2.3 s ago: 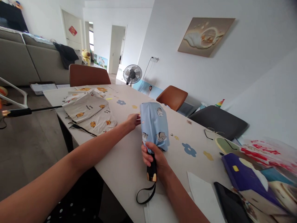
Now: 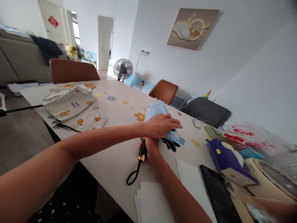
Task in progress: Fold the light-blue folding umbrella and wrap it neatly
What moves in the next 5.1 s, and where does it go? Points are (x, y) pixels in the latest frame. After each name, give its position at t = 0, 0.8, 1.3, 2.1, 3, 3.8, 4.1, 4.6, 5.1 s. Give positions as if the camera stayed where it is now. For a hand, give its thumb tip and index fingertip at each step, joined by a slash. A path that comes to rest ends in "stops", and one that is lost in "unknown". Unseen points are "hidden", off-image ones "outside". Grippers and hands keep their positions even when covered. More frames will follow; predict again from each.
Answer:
light-blue folding umbrella: (158, 124) (155, 127) (156, 127) (159, 125) (154, 123) (152, 121) (152, 122) (150, 123) (151, 124)
left hand: (164, 127)/(180, 129) (133, 119)/(136, 121) (129, 119)/(132, 121) (125, 120)/(128, 120) (152, 98)/(151, 100) (139, 107)/(142, 112) (138, 109)/(137, 110) (135, 106)/(134, 109) (133, 108)/(132, 106)
right hand: (142, 134)/(143, 136) (145, 131)/(146, 133) (150, 128)/(151, 131) (153, 128)/(156, 132) (145, 130)/(146, 135) (149, 128)/(151, 133) (152, 127)/(153, 134) (149, 130)/(151, 136) (148, 131)/(149, 136)

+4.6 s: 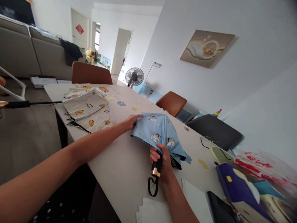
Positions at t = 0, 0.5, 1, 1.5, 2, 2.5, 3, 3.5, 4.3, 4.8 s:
light-blue folding umbrella: (158, 135) (159, 136) (166, 139) (159, 135) (157, 133) (151, 135) (153, 136) (157, 140) (156, 136) (151, 136)
left hand: (144, 115)/(142, 117) (141, 117)/(141, 115) (166, 132)/(159, 136) (160, 120)/(158, 122) (159, 120)/(156, 119) (139, 105)/(141, 110) (143, 110)/(142, 114) (157, 129)/(158, 133) (152, 124)/(154, 127) (147, 116)/(148, 119)
right hand: (157, 142)/(158, 149) (156, 143)/(156, 149) (152, 141)/(151, 146) (145, 144)/(143, 152) (145, 143)/(142, 140) (146, 147)/(142, 145) (146, 146)/(143, 146) (144, 145)/(142, 147) (143, 143)/(141, 145) (140, 143)/(140, 147)

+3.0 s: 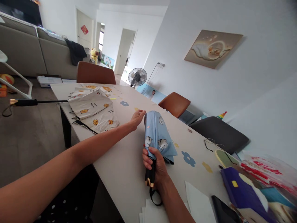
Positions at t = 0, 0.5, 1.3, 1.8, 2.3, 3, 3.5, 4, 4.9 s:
light-blue folding umbrella: (157, 138) (161, 141) (160, 137) (154, 137) (168, 144) (168, 147) (161, 137) stops
left hand: (147, 111)/(145, 114) (161, 130)/(161, 135) (156, 125)/(157, 128) (151, 117)/(152, 120) (175, 132)/(176, 130) (177, 143)/(188, 149) (146, 123)/(146, 120) (160, 141)/(152, 146) (154, 138)/(150, 144)
right hand: (150, 147)/(146, 147) (148, 146)/(145, 148) (147, 143)/(145, 146) (144, 144)/(143, 148) (149, 143)/(149, 149) (151, 143)/(150, 148) (149, 144)/(149, 148) (150, 143)/(149, 145) (153, 143)/(151, 145)

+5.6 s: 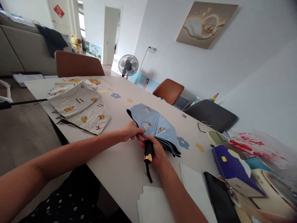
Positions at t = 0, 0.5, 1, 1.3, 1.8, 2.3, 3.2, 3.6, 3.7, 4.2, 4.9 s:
light-blue folding umbrella: (154, 127) (153, 126) (154, 126) (154, 127) (153, 126) (153, 127) (167, 123) (162, 120) (162, 120) (165, 123) (160, 122)
left hand: (146, 131)/(143, 135) (145, 132)/(142, 134) (146, 130)/(144, 133) (145, 131)/(143, 133) (145, 132)/(142, 136) (143, 129)/(140, 130) (162, 119)/(165, 112) (159, 87)/(160, 90) (156, 91)/(153, 90) (168, 110)/(164, 111) (160, 112)/(158, 110)
right hand: (145, 136)/(144, 135) (145, 136)/(144, 136) (148, 132)/(148, 134) (152, 129)/(149, 134) (148, 134)/(148, 134) (148, 135)/(150, 138) (154, 131)/(156, 134) (151, 131)/(155, 137) (152, 130)/(156, 136) (146, 135)/(148, 140) (142, 137)/(141, 131)

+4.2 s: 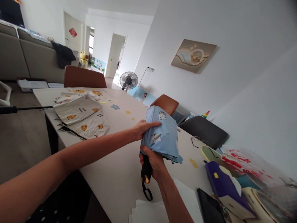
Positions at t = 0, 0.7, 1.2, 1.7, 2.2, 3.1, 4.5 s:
light-blue folding umbrella: (159, 135) (154, 134) (147, 138) (151, 141) (150, 141) (156, 144) (150, 140)
left hand: (161, 123)/(158, 125) (154, 125)/(153, 124) (145, 118)/(145, 119) (150, 129)/(150, 132) (149, 128)/(151, 133) (167, 153)/(174, 147) (124, 129)/(127, 129)
right hand: (141, 146)/(143, 151) (137, 147)/(136, 142) (134, 151)/(135, 157) (134, 149)/(136, 155) (136, 148)/(134, 147) (140, 147)/(141, 151) (148, 142)/(146, 148)

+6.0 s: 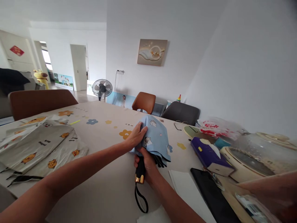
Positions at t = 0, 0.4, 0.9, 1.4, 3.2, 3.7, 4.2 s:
light-blue folding umbrella: (152, 140) (151, 137) (144, 137) (142, 135) (146, 140) (145, 139) (142, 137)
left hand: (146, 126)/(142, 120) (148, 124)/(148, 128) (139, 119)/(140, 123) (138, 117)/(140, 120) (148, 145)/(154, 151) (126, 126)/(128, 131) (119, 134)/(120, 137)
right hand: (138, 148)/(138, 153) (136, 149)/(137, 157) (133, 151)/(131, 158) (132, 150)/(126, 151) (132, 154)/(134, 157) (135, 149)/(138, 153) (143, 144)/(142, 150)

